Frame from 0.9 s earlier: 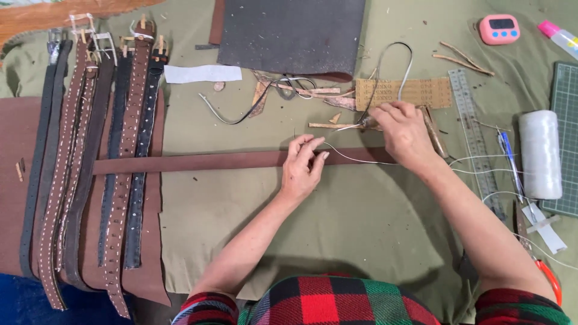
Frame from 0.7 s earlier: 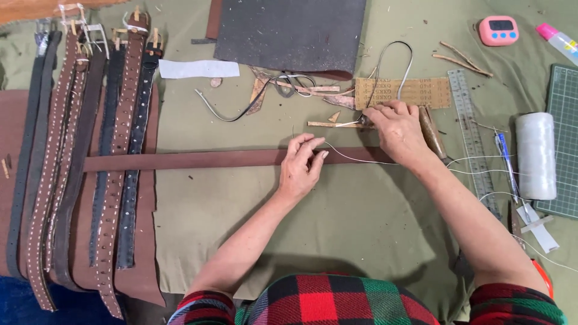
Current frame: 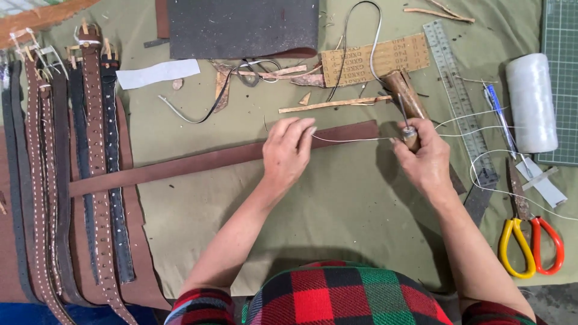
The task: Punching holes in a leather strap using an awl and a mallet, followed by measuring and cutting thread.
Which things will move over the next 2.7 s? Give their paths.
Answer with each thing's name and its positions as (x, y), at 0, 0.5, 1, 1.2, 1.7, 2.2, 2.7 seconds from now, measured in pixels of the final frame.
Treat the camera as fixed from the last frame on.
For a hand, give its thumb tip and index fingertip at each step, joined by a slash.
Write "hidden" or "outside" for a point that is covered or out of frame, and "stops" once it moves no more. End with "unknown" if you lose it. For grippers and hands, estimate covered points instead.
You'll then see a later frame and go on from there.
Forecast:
awl with wooden handle: (409, 133) (411, 133) (406, 125) (396, 119) (395, 112) (407, 111) (390, 132)
white thread with needle: (348, 141) (367, 140) stops
left hand: (311, 127)/(313, 121) (362, 130)/(358, 122) (364, 130)/(357, 127) (363, 130)/(359, 126) (365, 126)/(367, 114) (365, 113)/(367, 110) (361, 108)/(366, 103)
right hand: (395, 144)/(405, 128) (393, 142)/(404, 129) (394, 135)/(398, 121) (383, 132)/(387, 116) (378, 122)/(383, 107) (398, 110)/(399, 94) (385, 135)/(384, 107)

